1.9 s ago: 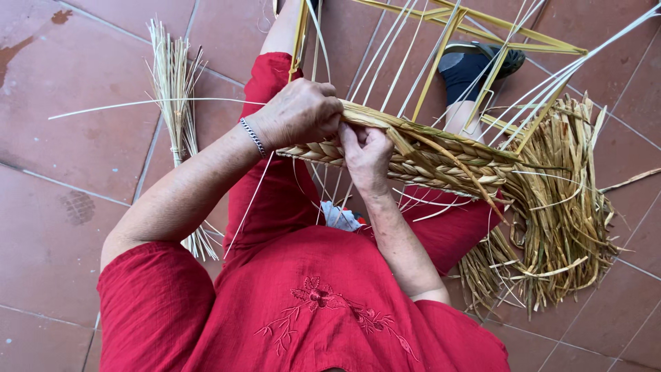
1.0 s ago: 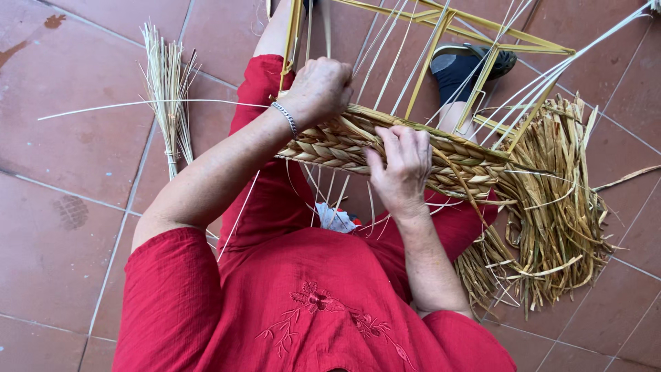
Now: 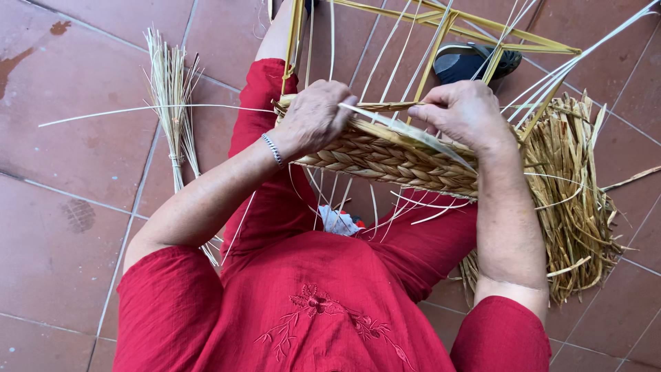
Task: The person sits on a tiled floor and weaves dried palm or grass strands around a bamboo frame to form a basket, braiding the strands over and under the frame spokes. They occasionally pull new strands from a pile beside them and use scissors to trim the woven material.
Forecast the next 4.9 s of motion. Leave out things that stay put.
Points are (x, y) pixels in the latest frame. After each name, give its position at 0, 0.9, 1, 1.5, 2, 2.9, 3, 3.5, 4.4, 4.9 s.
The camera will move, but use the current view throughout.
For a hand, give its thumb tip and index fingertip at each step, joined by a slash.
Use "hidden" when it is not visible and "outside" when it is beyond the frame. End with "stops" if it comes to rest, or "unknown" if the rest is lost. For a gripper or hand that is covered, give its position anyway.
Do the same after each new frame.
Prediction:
partly woven basket on a frame: (390, 143) (380, 151) (381, 149) (385, 149) (386, 147) (378, 157) (377, 157) (373, 155) (377, 145) (386, 151)
left hand: (359, 101)/(350, 96) (343, 94)/(336, 84) (339, 93)/(337, 66) (344, 98)/(347, 88) (341, 128)/(360, 106) (342, 143)/(350, 127) (341, 149)/(350, 132) (352, 104)/(348, 95) (302, 115)/(291, 83) (307, 111)/(309, 87)
right hand: (412, 109)/(421, 109) (369, 133)/(383, 133) (387, 131)/(401, 124) (408, 162)/(407, 141) (430, 108)/(429, 100) (362, 122)/(370, 114) (358, 118)/(372, 112) (374, 139)/(387, 141) (393, 159)/(403, 146) (408, 156)/(418, 148)

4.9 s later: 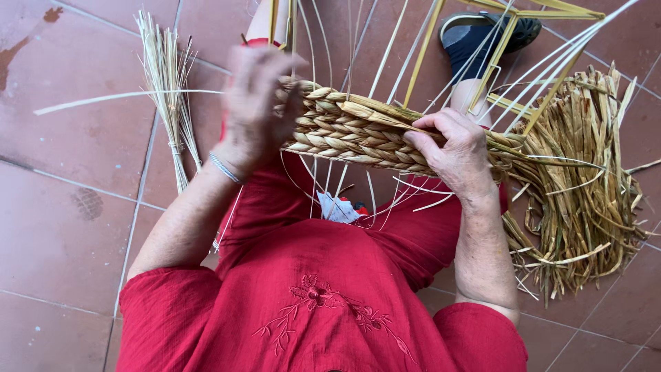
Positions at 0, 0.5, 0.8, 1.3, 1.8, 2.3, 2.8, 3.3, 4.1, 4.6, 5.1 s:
left hand: (299, 89)/(298, 62) (360, 87)/(352, 81) (352, 78)/(345, 67) (379, 110)/(372, 98) (363, 77)/(362, 71) (356, 120)/(353, 114) (372, 90)/(366, 78) (373, 82)/(366, 83) (378, 122)/(396, 97) (393, 107)/(402, 82) (378, 105)/(374, 93)
right hand: (411, 135)/(421, 126) (450, 94)/(458, 93) (380, 83)/(385, 60) (416, 91)/(449, 44) (481, 108)/(498, 93) (375, 102)/(397, 102) (385, 125)/(399, 127) (396, 160)/(420, 141) (449, 87)/(452, 84) (450, 108)/(450, 112) (399, 113)/(419, 109)

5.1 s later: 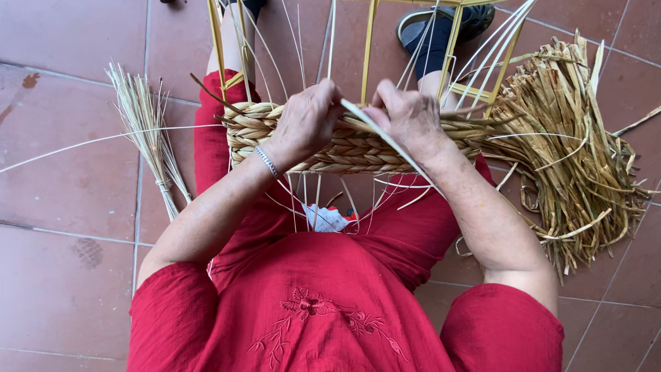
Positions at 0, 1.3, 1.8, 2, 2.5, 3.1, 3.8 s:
partly woven basket on a frame: (356, 139) (368, 140) (358, 134) (356, 137) (346, 135) (351, 136) (270, 148)
left hand: (340, 107)/(334, 97) (364, 120)/(364, 104) (351, 92)/(346, 92) (355, 100)/(361, 99) (211, 96)/(197, 81) (229, 90)/(228, 102) (140, 120)/(147, 130)
right hand: (363, 112)/(381, 105) (413, 95)/(427, 92) (370, 79)/(371, 58) (366, 66)/(374, 43) (433, 96)/(424, 113) (532, 131)/(508, 125) (508, 136)/(508, 125)

